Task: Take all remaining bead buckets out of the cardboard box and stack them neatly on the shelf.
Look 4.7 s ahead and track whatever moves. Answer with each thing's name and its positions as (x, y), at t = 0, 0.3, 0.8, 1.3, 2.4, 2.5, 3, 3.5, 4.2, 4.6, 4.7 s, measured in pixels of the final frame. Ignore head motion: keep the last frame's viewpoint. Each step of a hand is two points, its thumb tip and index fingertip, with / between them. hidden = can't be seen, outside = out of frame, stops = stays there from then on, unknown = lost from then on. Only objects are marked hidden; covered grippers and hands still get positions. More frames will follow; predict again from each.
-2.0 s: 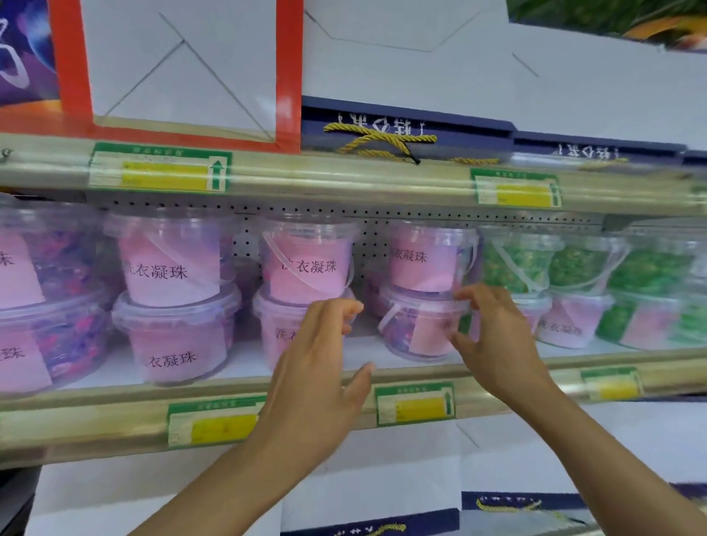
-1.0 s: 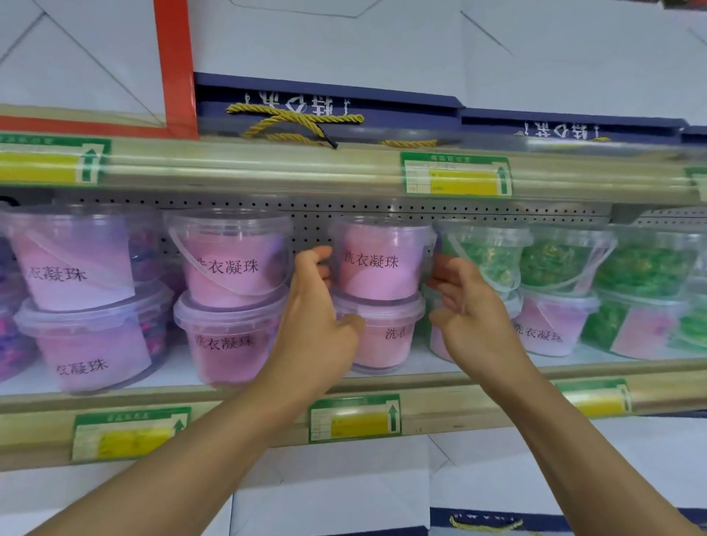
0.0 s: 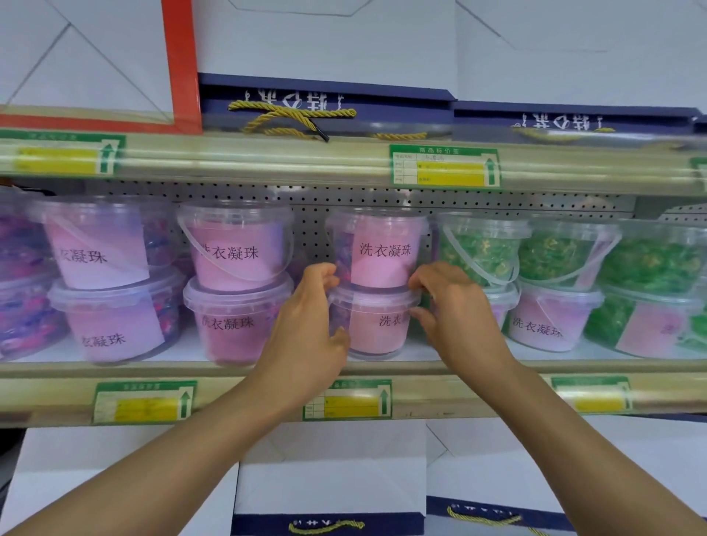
pink and purple bead bucket: (378, 249) (376, 250) (378, 249) (366, 247) (439, 253) (461, 252) (498, 263) (490, 262) (389, 238) (356, 242) (358, 243)
pink and purple bead bucket: (374, 322) (374, 322) (370, 323) (360, 322) (409, 347) (425, 349) (465, 360) (458, 359) (374, 326) (346, 317) (346, 318)
purple bead bucket with pink label: hidden hidden hidden hidden (352, 281) (352, 281) (364, 284) (353, 285) (313, 281) hidden hidden
left hand: (341, 324)/(338, 263) (345, 313)/(331, 245) (336, 327)/(338, 268) (341, 340)/(335, 272) (341, 317)/(351, 271) (343, 303)/(351, 265) (349, 264)/(355, 245) (349, 275)/(355, 247) (278, 368)/(306, 325) (225, 352)/(248, 303) (224, 349)/(244, 301)
right hand: (420, 325)/(411, 297) (414, 310)/(415, 268) (417, 318)/(408, 280) (382, 328)/(393, 293) (431, 347)/(458, 326) (449, 352)/(481, 329) (484, 361)/(520, 338) (473, 363)/(508, 340) (383, 320)/(411, 297) (351, 307)/(377, 286) (350, 308)/(375, 288)

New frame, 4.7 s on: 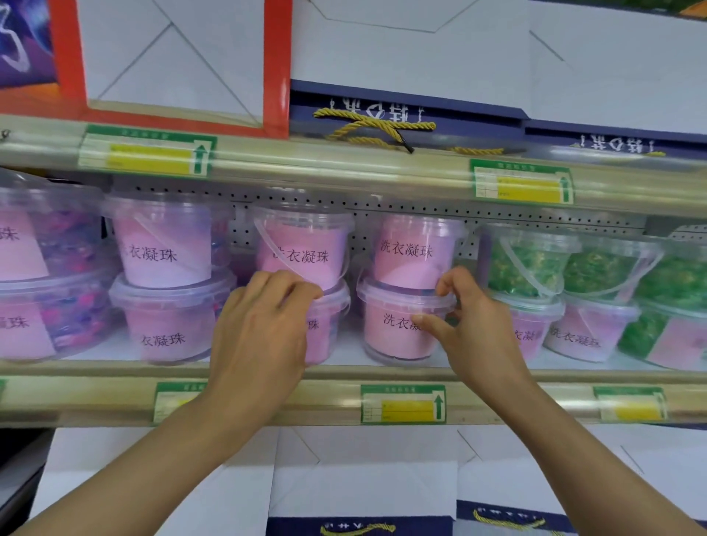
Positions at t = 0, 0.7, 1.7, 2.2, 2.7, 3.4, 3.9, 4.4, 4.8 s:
pink and purple bead bucket: (402, 324) (399, 327) (405, 325) (450, 324) stops
left hand: (284, 351)/(307, 305) (332, 351)/(360, 293) (394, 330)/(376, 244) (506, 360)/(500, 293) (541, 310)/(498, 255) (529, 307)/(481, 246) (532, 320)/(488, 251) (514, 340)/(496, 264) (512, 355)/(494, 277)
right hand: (409, 315)/(437, 296) (430, 323)/(445, 285) (445, 310)/(446, 267) (578, 319)/(579, 280) (563, 295)/(580, 236) (556, 308)/(567, 249) (562, 305)/(561, 252) (552, 322)/(547, 260) (541, 326)/(547, 295)

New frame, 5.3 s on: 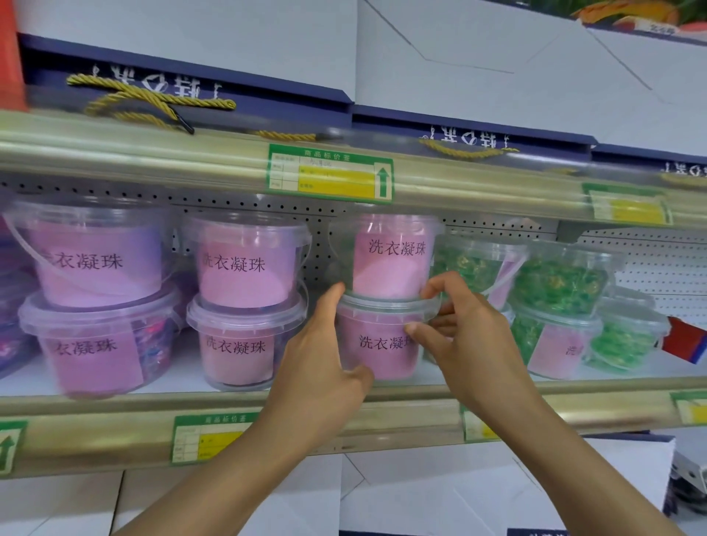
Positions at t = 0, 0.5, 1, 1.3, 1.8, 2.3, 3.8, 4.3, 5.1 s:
green bead bucket with pink label: (390, 256) (435, 278) (543, 291) (535, 298) (540, 300) (544, 299) (379, 263) (373, 269) (374, 268)
green bead bucket with pink label: (382, 339) (421, 372) (517, 393) (515, 397) (519, 397) (517, 394) (367, 341) (361, 343) (343, 340)
green bead bucket with pink label: hidden (350, 289) (360, 296) (372, 304) (363, 309) (358, 308) hidden hidden hidden
green bead bucket with pink label: (481, 328) (481, 328) (481, 328) (481, 328) (481, 328) (481, 328) (481, 328) (481, 328) (464, 336)
left hand: (366, 365)/(346, 276) (385, 393)/(387, 304) (374, 297)/(382, 276) (365, 285)/(373, 266) (352, 286)/(364, 269) (345, 277)/(356, 267) (291, 360)/(309, 321) (288, 362)/(308, 326) (439, 362)/(454, 323)
right hand: (403, 322)/(416, 297) (437, 366)/(464, 340) (540, 394)/(579, 367) (532, 399)/(570, 370) (539, 399)/(573, 372) (539, 395)/(576, 370) (377, 329)/(404, 307) (376, 334)/(397, 309) (500, 331)/(499, 301)

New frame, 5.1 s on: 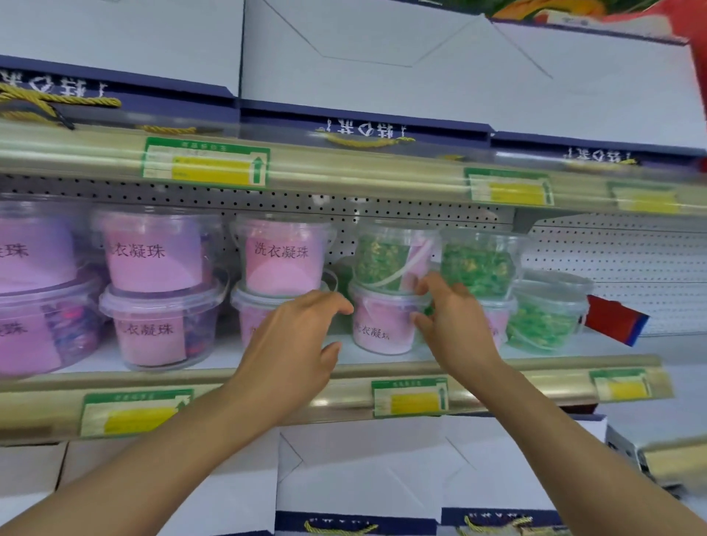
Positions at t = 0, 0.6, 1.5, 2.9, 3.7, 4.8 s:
green bead bucket with pink label: (394, 256) (397, 257) (393, 258) (404, 257) (461, 262) (460, 262)
green bead bucket with pink label: (386, 319) (396, 321) (403, 321) (410, 320) (456, 325) (454, 324)
green bead bucket with pink label: hidden hidden hidden hidden (394, 288) (374, 293)
green bead bucket with pink label: (479, 263) (479, 263) (479, 263) (489, 264) (538, 265) (538, 265)
green bead bucket with pink label: (493, 322) (493, 322) (493, 322) (506, 321) (559, 307) (559, 307)
green bead bucket with clear lid: (546, 316) (546, 316) (551, 317) (598, 319) stops
left hand: (338, 340)/(354, 303) (392, 343)/(366, 270) (410, 331)/(364, 280) (416, 315)/(375, 284) (383, 302)/(383, 262) (356, 275)/(371, 257)
right hand: (416, 314)/(416, 285) (482, 310)/(499, 280) (558, 314)/(575, 299) (503, 318)/(514, 302) (487, 334)/(487, 294) (472, 322)/(477, 297)

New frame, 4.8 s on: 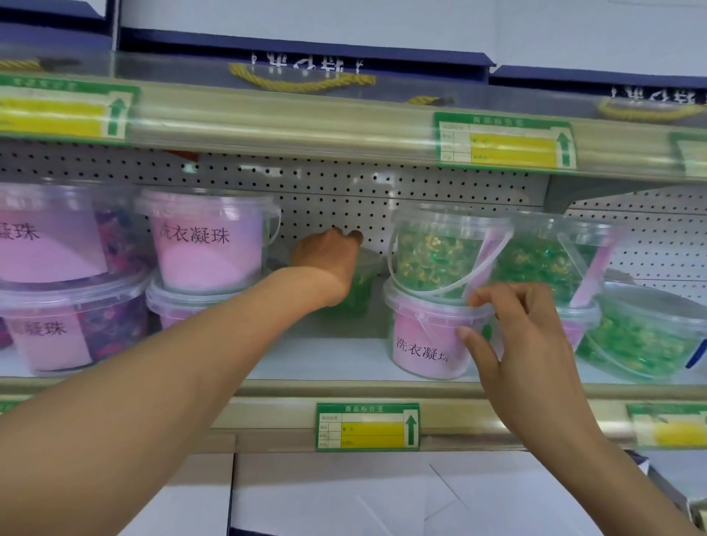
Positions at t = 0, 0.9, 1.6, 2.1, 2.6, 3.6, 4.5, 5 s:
green bead bucket with pink label: (445, 252) (446, 252) (445, 253) (433, 249) (354, 247) (364, 239) (357, 246) (357, 246)
green bead bucket with pink label: (434, 334) (433, 335) (432, 335) (416, 332) (344, 333) stops
left hand: (327, 265)/(348, 244) (325, 258)/(343, 257) (323, 253)/(345, 252) (324, 258)/(352, 212) (258, 251)/(292, 202) (313, 232)/(295, 191) (305, 302)/(310, 223) (299, 365)/(299, 272)
right hand: (461, 332)/(468, 299) (461, 334)/(469, 301) (452, 333)/(463, 305) (434, 329)/(448, 306) (365, 322)/(375, 301) (402, 227)/(427, 196) (390, 259)/(414, 189) (397, 226)/(398, 202)

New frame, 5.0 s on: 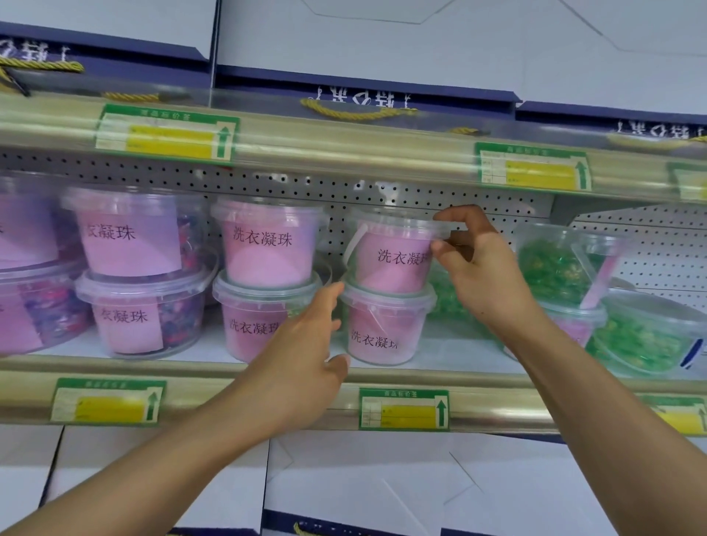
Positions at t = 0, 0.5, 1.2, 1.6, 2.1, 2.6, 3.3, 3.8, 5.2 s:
green bead bucket with pink label: (386, 326) (384, 326) (419, 317) stops
green bead bucket with pink label: (566, 266) (566, 266) (576, 269) (594, 270) (592, 272) (584, 271) (593, 269) (604, 270) (549, 266)
green bead bucket with pink label: (570, 328) (570, 328) (605, 345) (688, 356) (684, 353) (639, 344) (677, 337) outside (640, 347)
green bead bucket with pink label: (446, 294) (446, 294) (446, 294) (446, 294) (446, 294) (466, 292) (463, 300) (456, 294) (482, 294)
left hand: (347, 354)/(347, 272) (367, 357)/(355, 268) (441, 378)/(427, 290) (547, 375)/(525, 305) (496, 341)/(487, 286) (448, 271)/(452, 250) (463, 274)/(470, 265) (460, 278)/(462, 268) (463, 288)/(485, 242)
right hand: (432, 235)/(433, 214) (409, 310)/(415, 275) (591, 334)/(598, 298) (594, 332)/(590, 304) (596, 337)/(598, 311) (592, 331)/(598, 308) (579, 338)/(596, 313) (578, 338)/(596, 314) (530, 329)/(541, 305)

